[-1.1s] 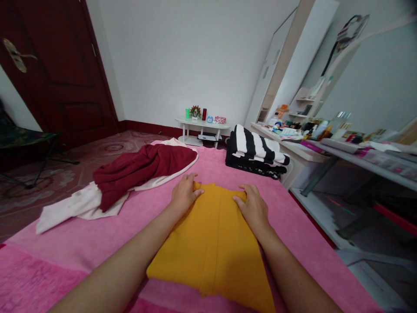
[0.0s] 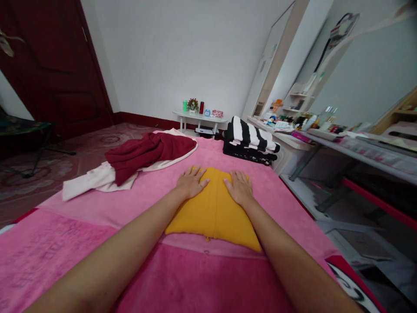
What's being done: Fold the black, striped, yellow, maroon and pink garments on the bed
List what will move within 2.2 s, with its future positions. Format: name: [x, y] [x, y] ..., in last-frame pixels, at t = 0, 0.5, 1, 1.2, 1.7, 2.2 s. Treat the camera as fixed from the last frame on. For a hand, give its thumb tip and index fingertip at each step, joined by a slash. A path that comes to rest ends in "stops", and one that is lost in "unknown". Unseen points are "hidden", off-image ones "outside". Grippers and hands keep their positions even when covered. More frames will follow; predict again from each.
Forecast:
yellow shirt: [214, 207] [214, 204] [218, 186] [223, 143] [216, 170] [217, 171]
left hand: [209, 180]/[206, 170] [197, 172]/[199, 168] [203, 146]/[199, 142] [203, 124]/[198, 104] [192, 184]/[202, 181] [203, 190]/[208, 181]
right hand: [226, 179]/[231, 172] [236, 177]/[248, 170] [240, 158]/[243, 154] [252, 128]/[260, 114] [240, 190]/[236, 184] [240, 184]/[237, 182]

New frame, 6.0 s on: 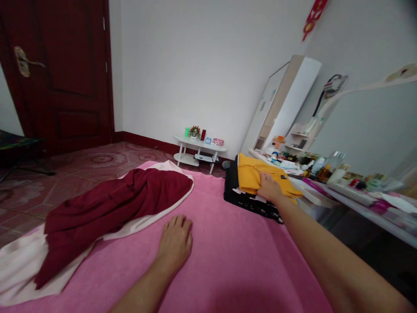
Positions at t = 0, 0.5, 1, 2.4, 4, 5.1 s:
yellow shirt: [259, 177] [255, 179] [270, 177] [269, 187] stops
maroon top: [121, 202] [121, 202] [121, 202] [121, 202] [212, 247] [219, 245]
left hand: [189, 230]/[193, 224] [189, 232]/[193, 224] [190, 231]/[193, 224] [189, 293]/[188, 258] [196, 258]/[191, 243] [196, 276]/[196, 254]
right hand: [260, 188]/[261, 172] [243, 163]/[245, 159] [236, 167]/[240, 164] [200, 293]/[191, 292] [265, 262]/[254, 255] [292, 271]/[291, 277]

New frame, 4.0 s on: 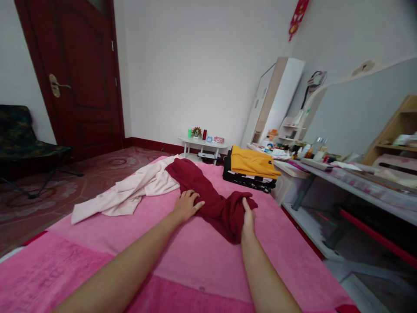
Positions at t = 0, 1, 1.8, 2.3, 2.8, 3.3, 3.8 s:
maroon top: [214, 202] [218, 198] [215, 198] [216, 196] [196, 197] [198, 195] [221, 204]
left hand: [203, 202]/[200, 197] [204, 209]/[203, 201] [204, 212]/[207, 209] [201, 205]/[203, 202] [152, 183]/[156, 178] [157, 184]/[162, 177] [183, 206]/[194, 198]
right hand: [244, 198]/[240, 201] [263, 206]/[262, 209] [262, 206]/[261, 209] unknown

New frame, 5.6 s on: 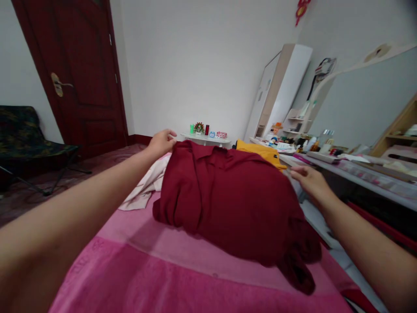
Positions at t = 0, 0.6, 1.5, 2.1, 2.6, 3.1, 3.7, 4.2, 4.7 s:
maroon top: hidden [230, 201] [232, 192] [231, 192] [223, 192] [217, 191] [212, 192] [224, 200] [213, 232]

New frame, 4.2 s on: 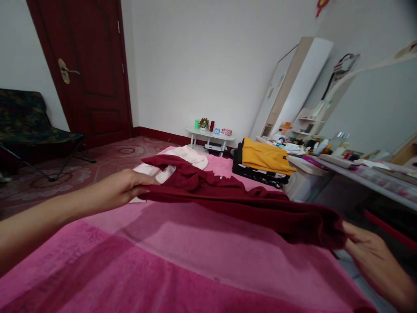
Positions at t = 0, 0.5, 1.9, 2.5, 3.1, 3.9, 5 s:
maroon top: [231, 200] [216, 234] [215, 229] [221, 223] [220, 230] [213, 228] [203, 222]
right hand: [323, 220]/[308, 216] [286, 251]/[274, 253] [236, 183]/[236, 177] [242, 174]/[240, 175] [238, 180]/[239, 181] [233, 197]/[237, 190] [225, 198]/[227, 191]

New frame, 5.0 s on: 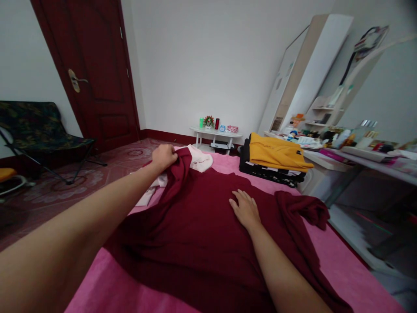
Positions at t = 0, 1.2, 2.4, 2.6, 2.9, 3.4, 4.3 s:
maroon top: [208, 226] [210, 230] [226, 238] [226, 235] [226, 231] [235, 224] [232, 218]
left hand: [175, 157]/[173, 155] [209, 186]/[209, 177] [216, 186]/[211, 178] [211, 179]/[210, 172] [211, 178]/[211, 173] [218, 172]/[217, 169] [194, 223]/[202, 209]
right hand: [232, 199]/[233, 192] [233, 199]/[233, 193] [256, 199]/[259, 193] [261, 195]/[264, 190] [259, 193]/[261, 193] [264, 180]/[269, 181] [282, 240]/[275, 223]

